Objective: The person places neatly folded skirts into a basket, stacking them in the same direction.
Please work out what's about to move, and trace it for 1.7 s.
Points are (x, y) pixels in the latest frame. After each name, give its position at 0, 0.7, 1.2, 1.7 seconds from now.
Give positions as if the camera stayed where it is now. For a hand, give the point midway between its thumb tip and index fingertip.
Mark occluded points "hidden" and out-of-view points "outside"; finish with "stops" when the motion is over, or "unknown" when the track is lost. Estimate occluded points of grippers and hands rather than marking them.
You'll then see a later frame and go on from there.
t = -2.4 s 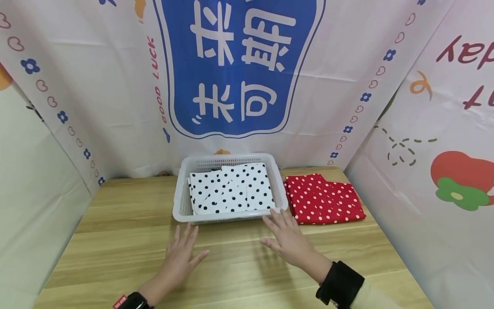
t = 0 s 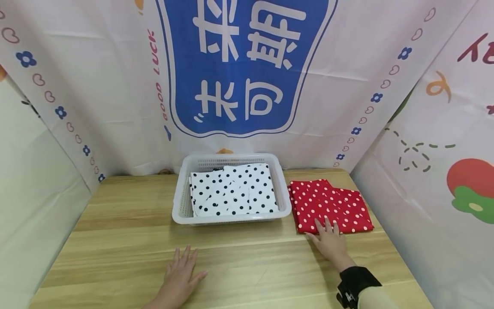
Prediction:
red polka-dot skirt: (330, 208) (330, 228) (325, 243) (322, 249)
right hand: (304, 227) (303, 250) (297, 269) (293, 276)

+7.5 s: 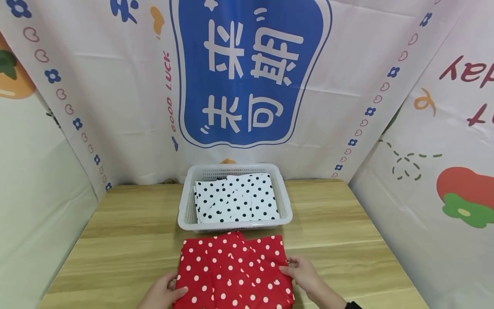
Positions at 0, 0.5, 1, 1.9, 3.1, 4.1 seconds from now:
red polka-dot skirt: (235, 275) (236, 272) (238, 267) (239, 234) (239, 208) hidden
right hand: (274, 264) (278, 262) (282, 256) (280, 220) (274, 196) unknown

